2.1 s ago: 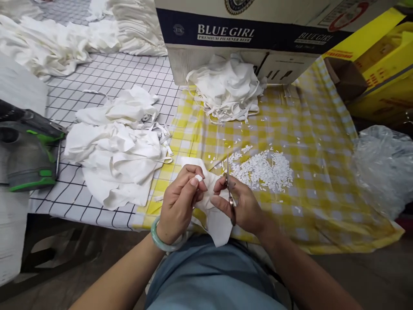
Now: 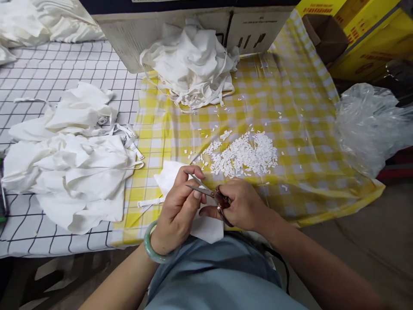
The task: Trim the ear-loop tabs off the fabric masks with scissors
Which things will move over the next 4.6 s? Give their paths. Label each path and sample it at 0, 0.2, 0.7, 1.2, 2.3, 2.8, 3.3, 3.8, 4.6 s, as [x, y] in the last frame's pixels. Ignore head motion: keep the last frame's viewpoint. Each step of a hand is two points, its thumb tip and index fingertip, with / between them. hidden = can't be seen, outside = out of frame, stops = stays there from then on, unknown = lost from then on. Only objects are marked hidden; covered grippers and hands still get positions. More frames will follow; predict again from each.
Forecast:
metal scissors: [216, 195] [224, 193] [197, 224] hidden [124, 145] [185, 244] [212, 244] [172, 194] [217, 197]
white fabric mask: [194, 207] [199, 199] [167, 201] outside hidden hidden hidden hidden hidden
white fabric mask: hidden hidden hidden hidden [96, 161] [62, 161] [86, 178] [114, 185] [150, 169]
left hand: [198, 189]/[206, 204] [214, 185]/[217, 201] [157, 216]/[153, 196] outside [85, 163]/[87, 158] [90, 169]/[96, 161] [121, 210]/[138, 199] [122, 222]/[146, 221] [197, 191]/[204, 205]
right hand: [200, 212]/[227, 209] [210, 205]/[236, 208] [205, 225]/[198, 214] unknown

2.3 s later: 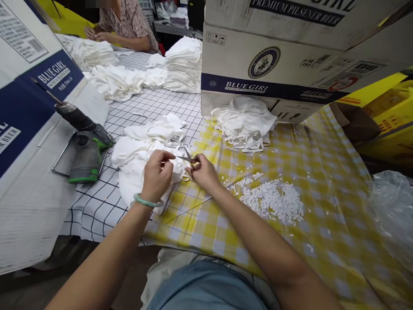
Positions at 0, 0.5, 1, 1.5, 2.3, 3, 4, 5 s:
metal scissors: [191, 160] [222, 251] [242, 263] [227, 204] [248, 224] [248, 225] [271, 226] [230, 240]
white fabric mask: [176, 165] [171, 160] [178, 174] [199, 184] [213, 182] [216, 183] [213, 184] [211, 202]
left hand: [173, 164]/[175, 162] [178, 169]/[178, 165] [197, 201]/[200, 199] [202, 207]/[211, 214] [239, 210]/[242, 224] [241, 213]/[247, 228] [236, 207]/[242, 217] [192, 193]/[195, 196]
right hand: [187, 171]/[194, 165] [212, 266]/[220, 248] [226, 276]/[236, 260] [206, 209]/[217, 204] [235, 237]/[254, 237] [236, 233]/[256, 239] [250, 232]/[248, 225] [234, 235]/[229, 233]

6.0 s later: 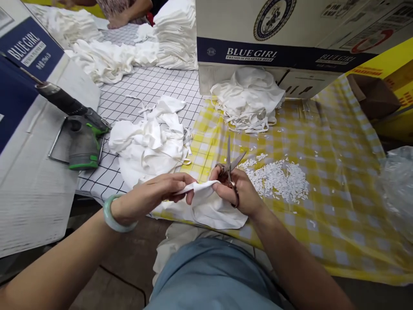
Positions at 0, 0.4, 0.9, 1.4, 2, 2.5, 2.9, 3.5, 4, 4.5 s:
metal scissors: [229, 171] [229, 164] [209, 174] [238, 187] [251, 195] [252, 196] [254, 198] [277, 203] [229, 197] [264, 95]
white fabric mask: [213, 205] [214, 206] [199, 214] [226, 204] [232, 197] [231, 196] [232, 194] [235, 199] [213, 190] [247, 95]
left hand: [190, 185]/[195, 194] [199, 200]/[195, 204] [201, 176]/[211, 185] [232, 175]/[241, 186] [244, 180]/[247, 195] [249, 184]/[252, 198] [253, 185]/[255, 198] [253, 185]/[254, 199] [205, 187]/[216, 180] [223, 126]/[225, 123]
right hand: [210, 188]/[213, 184] [208, 180]/[209, 172] [192, 189]/[195, 184] [216, 192]/[222, 194] [236, 204]/[255, 205] [238, 206]/[256, 207] [242, 203]/[260, 210] [257, 204]/[271, 206] [230, 200]/[230, 191] [254, 100]/[264, 92]

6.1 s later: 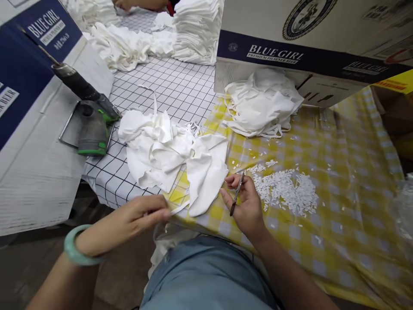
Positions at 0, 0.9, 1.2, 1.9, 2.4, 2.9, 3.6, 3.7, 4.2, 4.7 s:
metal scissors: [237, 192] [248, 195] [246, 195] [245, 202] [248, 209] [247, 209] [278, 210] [287, 215] [256, 207] [244, 164]
white fabric mask: [206, 172] [213, 171] [214, 172] [222, 167] [233, 170] [234, 170] [237, 172] [234, 175] [219, 181] [224, 191]
left hand: [161, 200]/[161, 194] [212, 210]/[210, 206] [207, 204]/[208, 213] [222, 186]/[228, 198] [241, 195]/[245, 209] [244, 199]/[250, 212] [270, 202]/[269, 213] [271, 217]/[268, 226] [201, 159]/[205, 162] [205, 192]/[205, 205]
right hand: [221, 191]/[232, 188] [227, 195]/[238, 191] [231, 194]/[237, 186] [220, 210]/[230, 203] [232, 218]/[252, 220] [233, 218]/[254, 223] [265, 210]/[279, 226] [266, 210]/[275, 219] [235, 197]/[248, 193] [220, 175]/[219, 168]

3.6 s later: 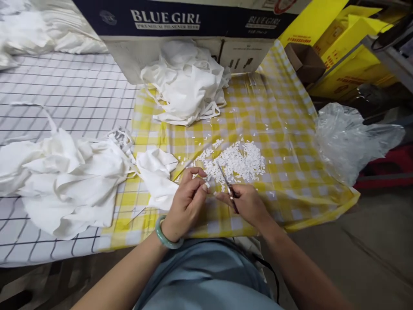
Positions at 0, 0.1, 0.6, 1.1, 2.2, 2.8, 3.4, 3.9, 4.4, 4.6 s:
metal scissors: [228, 189] [236, 191] [201, 200] [164, 164] [197, 204] [206, 202] [210, 219] [157, 59] [216, 57] [180, 123]
white fabric mask: [158, 177] [161, 181] [165, 187] [150, 204] [160, 206] [162, 202] [163, 207] [138, 111] [189, 66] [195, 67]
left hand: [211, 189]/[215, 200] [214, 205]/[216, 213] [129, 174]/[137, 174] [97, 231]/[112, 242] [178, 200]/[185, 215] [190, 198]/[197, 209] [146, 213]/[141, 202] [105, 72]/[112, 69] [154, 130]/[156, 119] [114, 138]/[115, 136]
right hand: [215, 196]/[233, 204] [216, 196]/[229, 198] [178, 200]/[191, 188] [137, 189]/[142, 179] [177, 227]/[206, 217] [189, 218]/[217, 216] [198, 229]/[201, 204] [130, 73]/[136, 52] [196, 69]/[210, 54] [169, 128]/[179, 116]

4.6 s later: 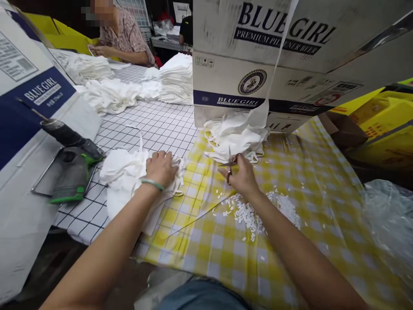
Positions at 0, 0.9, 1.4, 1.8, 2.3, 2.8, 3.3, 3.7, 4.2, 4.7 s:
metal scissors: [230, 167] [218, 233] [235, 230] [220, 180] [177, 209] [209, 213] [199, 225] [198, 246] [239, 244] [241, 247]
white fabric mask: hidden [177, 208] [187, 208] [192, 203] [175, 205] [181, 214] [176, 226] [175, 231] [204, 231] [206, 230]
left hand: [179, 165]/[179, 163] [198, 248]/[199, 249] [187, 222]/[182, 226] [166, 223]/[163, 230] [164, 233]/[166, 236] [167, 238]/[177, 243] [160, 239]/[167, 250] [169, 207]/[178, 217] [230, 231]/[234, 244] [231, 235]/[233, 251]
right hand: [221, 169]/[231, 162] [197, 249]/[209, 238] [209, 239]/[220, 229] [210, 186]/[213, 184] [181, 214]/[180, 203] [195, 214]/[199, 211] [178, 229]/[186, 227] [174, 249]/[188, 231] [225, 260]/[245, 257] [230, 260]/[248, 259]

